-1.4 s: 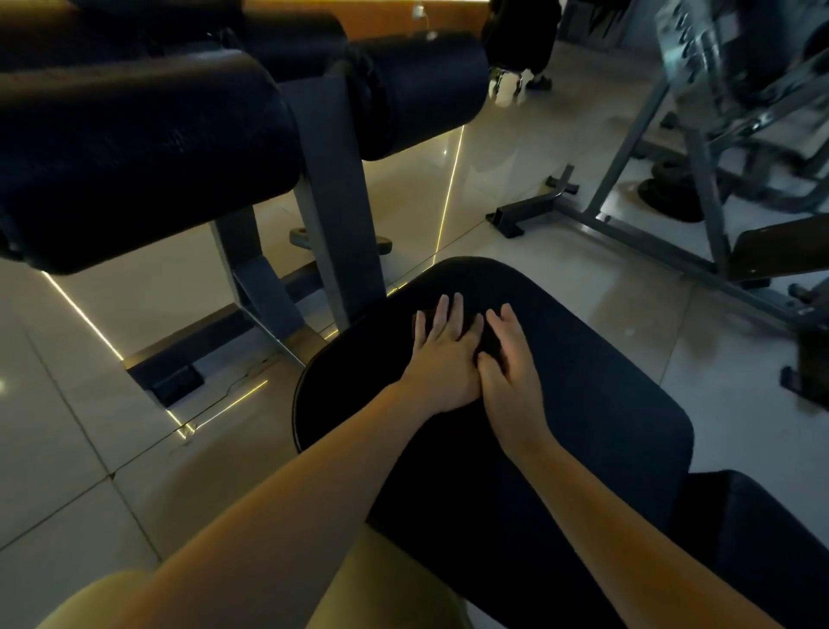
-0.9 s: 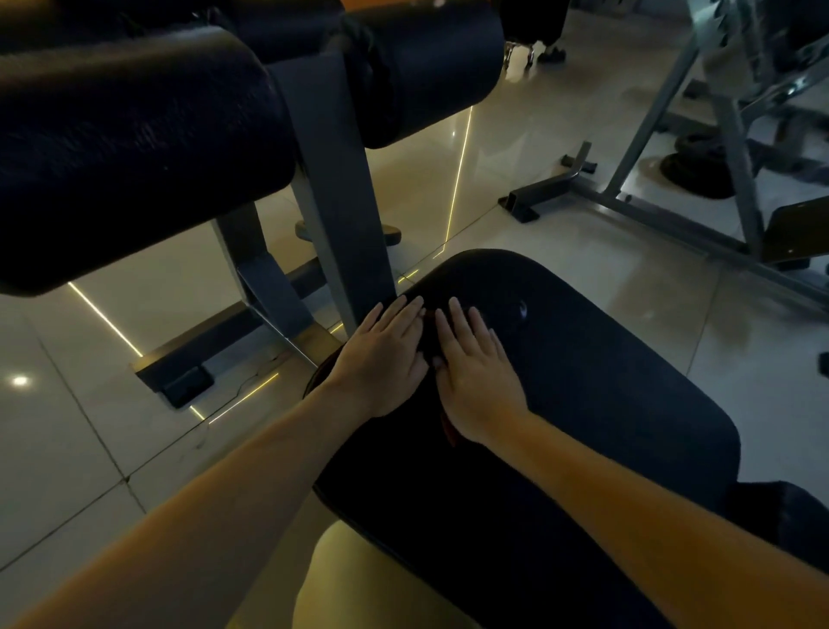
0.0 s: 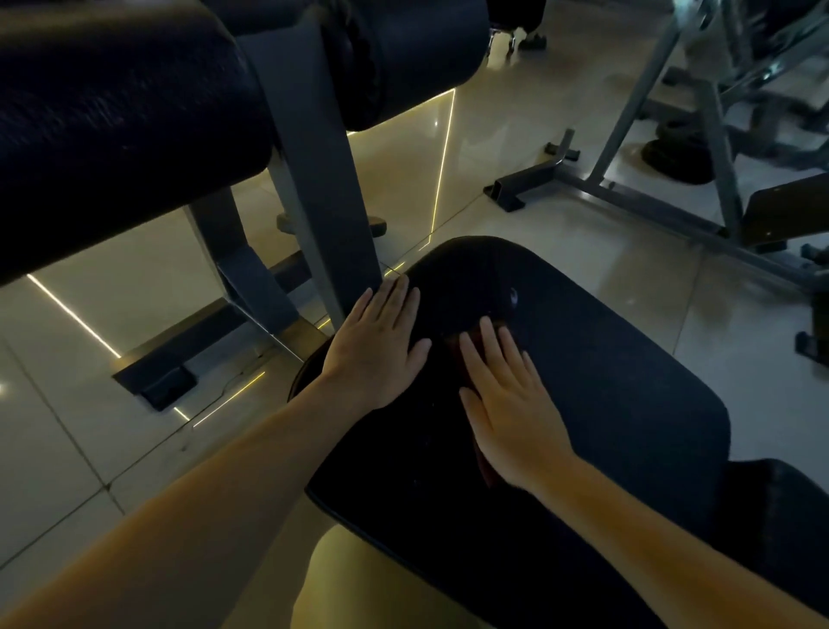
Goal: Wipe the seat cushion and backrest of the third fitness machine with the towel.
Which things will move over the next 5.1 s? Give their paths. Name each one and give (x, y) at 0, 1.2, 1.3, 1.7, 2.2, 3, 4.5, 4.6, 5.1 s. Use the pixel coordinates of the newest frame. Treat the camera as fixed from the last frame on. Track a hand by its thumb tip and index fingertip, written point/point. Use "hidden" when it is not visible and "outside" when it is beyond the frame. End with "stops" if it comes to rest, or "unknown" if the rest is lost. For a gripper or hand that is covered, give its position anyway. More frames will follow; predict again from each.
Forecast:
dark brown towel: (484, 409) (514, 352) (507, 308) (503, 243) (529, 378) (542, 371) (517, 300) (536, 354) (557, 352)
left hand: (430, 332)/(415, 280) (469, 318)/(458, 266) (470, 317)/(459, 265) (470, 320)/(458, 269) (470, 318)/(458, 267) (473, 319)/(458, 267) (475, 318)/(467, 275) (474, 317)/(460, 275) (531, 367)/(525, 300)
right hand: (466, 381)/(465, 326) (499, 325)/(501, 281) (496, 295)/(501, 256) (493, 234)/(509, 212) (494, 352)/(503, 298) (528, 339)/(526, 300) (506, 293)/(511, 257) (524, 337)/(528, 293) (542, 330)/(555, 292)

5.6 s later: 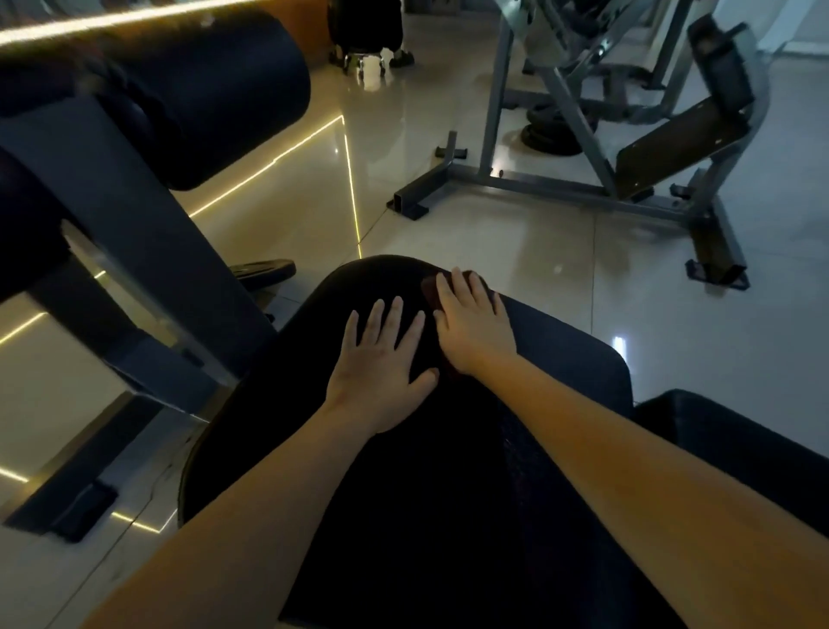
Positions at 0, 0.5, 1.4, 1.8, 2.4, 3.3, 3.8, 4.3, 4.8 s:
dark brown towel: (451, 309) (481, 366) (523, 461) (491, 311) (556, 473) (599, 526) (571, 361) (583, 527) (580, 371)
left hand: (435, 362)/(418, 304) (433, 354)/(417, 302) (469, 389)/(468, 337) (478, 380)/(466, 327) (476, 385)/(465, 331) (489, 394)/(464, 337) (518, 442)/(514, 369) (519, 436)/(514, 365) (512, 420)/(509, 359)
right hand: (437, 306)/(442, 268) (458, 346)/(470, 303) (507, 443)/(502, 379) (474, 296)/(484, 266) (540, 466)/(535, 397) (584, 511)/(584, 434) (559, 333)/(568, 301) (560, 539)/(559, 464) (568, 343)/(573, 309)

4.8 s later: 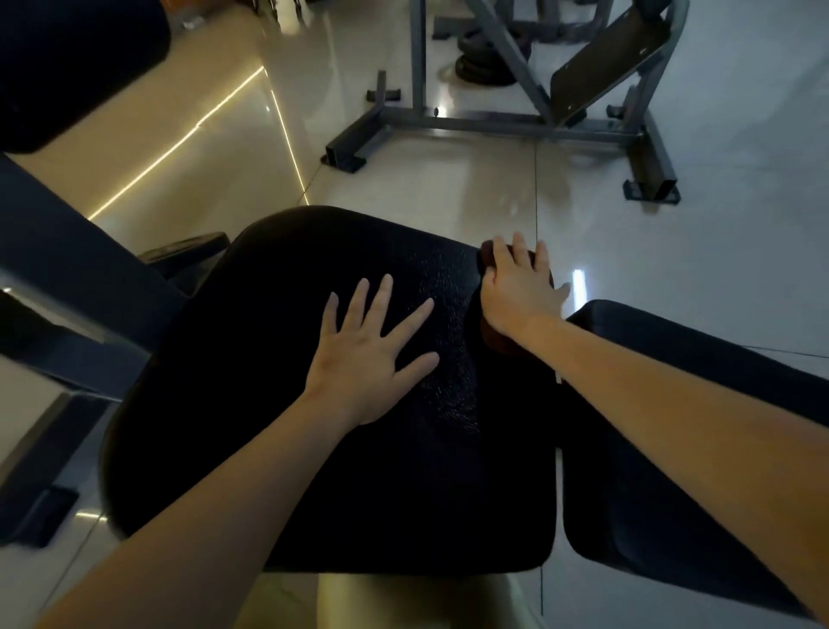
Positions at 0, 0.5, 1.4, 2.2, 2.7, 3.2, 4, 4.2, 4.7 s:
dark brown towel: (506, 296) (452, 441) (475, 496) (444, 476) (312, 310) (446, 463) (464, 319) (491, 439) (423, 268)
left hand: (436, 350)/(429, 292) (325, 407)/(343, 347) (254, 418)/(246, 351) (246, 420)/(242, 348) (245, 406)/(241, 349) (284, 397)/(243, 341) (336, 389)/(295, 324) (337, 388)/(295, 323) (340, 379)/(293, 315)
right hand: (491, 270)/(496, 236) (428, 436)/(436, 383) (457, 505)/(415, 447) (443, 511)/(383, 464) (280, 312)/(262, 266) (430, 486)/(394, 422) (442, 304)/(448, 258) (472, 446)/(450, 381) (401, 262)/(422, 220)

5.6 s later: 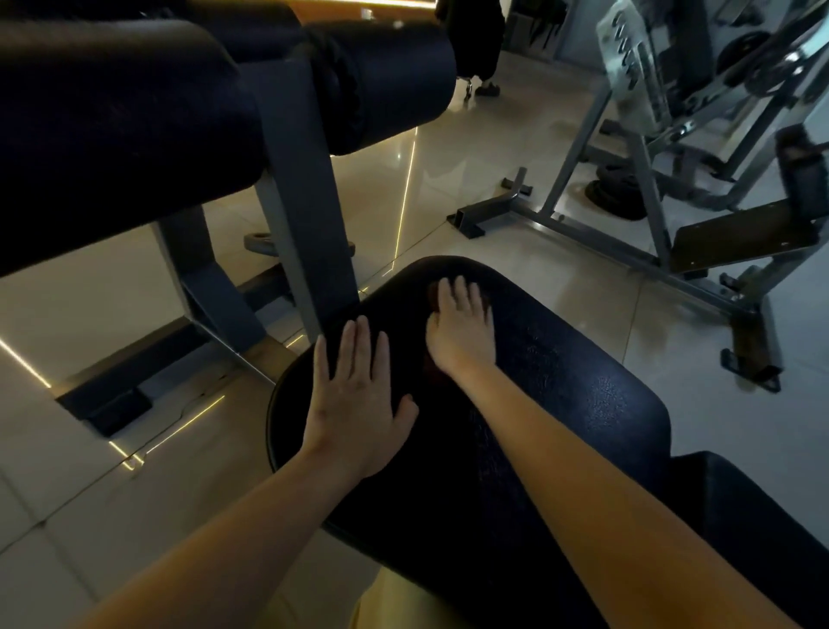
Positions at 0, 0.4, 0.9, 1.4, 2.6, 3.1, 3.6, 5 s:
dark brown towel: (453, 324) (512, 388) (511, 378) (498, 387) (360, 560) (315, 481) (419, 590) (384, 548)
left hand: (415, 386)/(384, 322) (413, 386)/(379, 323) (433, 408)/(406, 333) (429, 398)/(411, 330) (396, 558)/(319, 546) (274, 457)/(274, 431) (457, 573)/(369, 584) (401, 543)/(324, 534)
right hand: (434, 309)/(447, 274) (493, 374)/(484, 330) (498, 362)/(502, 322) (479, 358)/(495, 323) (387, 432)/(365, 380) (379, 450)/(367, 384) (378, 436)/(368, 380) (489, 541)/(447, 493)

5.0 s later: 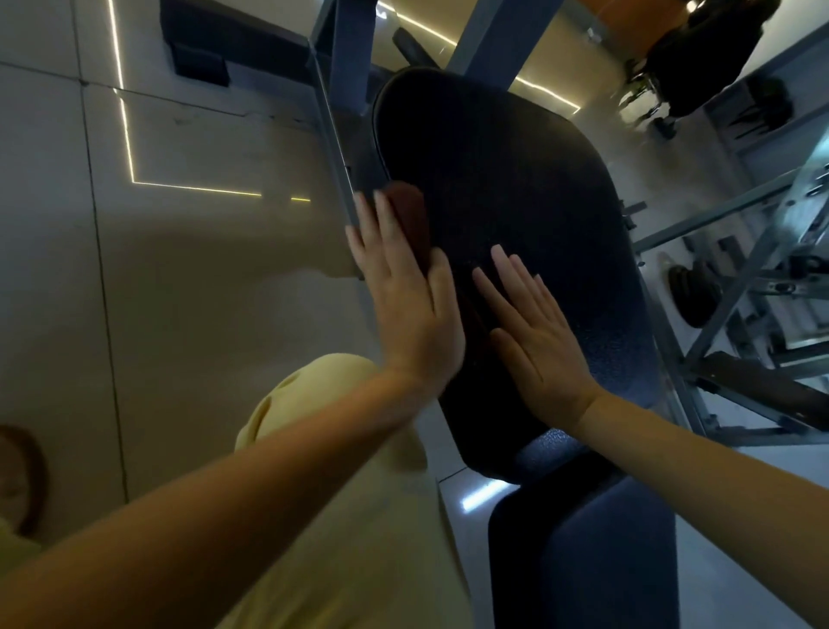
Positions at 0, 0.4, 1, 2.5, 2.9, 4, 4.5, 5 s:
dark brown towel: (412, 246) (448, 330) (395, 201) (408, 214) (378, 159) (390, 125) (516, 186) (488, 217)
left hand: (432, 250)/(374, 195) (492, 354)/(435, 284) (416, 216)/(356, 166) (439, 236)/(372, 184) (408, 140)/(365, 78) (398, 144)/(381, 73) (511, 216)/(531, 145) (502, 252)/(502, 206)
right hand: (489, 319)/(483, 263) (490, 318)/(482, 262) (491, 319)/(487, 262) (438, 202)/(429, 149) (436, 201)/(433, 149) (441, 202)/(437, 147) (472, 277)/(472, 227) (475, 295)/(487, 248)

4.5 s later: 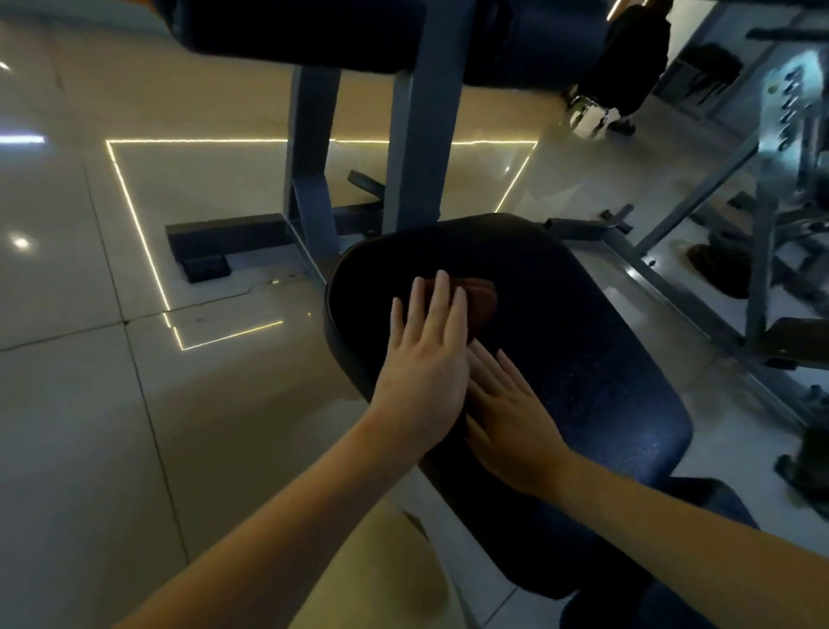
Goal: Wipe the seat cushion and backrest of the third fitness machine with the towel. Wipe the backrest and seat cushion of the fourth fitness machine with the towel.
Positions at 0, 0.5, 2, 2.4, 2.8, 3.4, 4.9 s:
dark brown towel: (456, 318) (450, 339) hidden hidden hidden hidden hidden
left hand: (461, 343)/(456, 282) (471, 368)/(460, 322) unknown
right hand: (452, 401)/(439, 352) (460, 416)/(460, 364) unknown

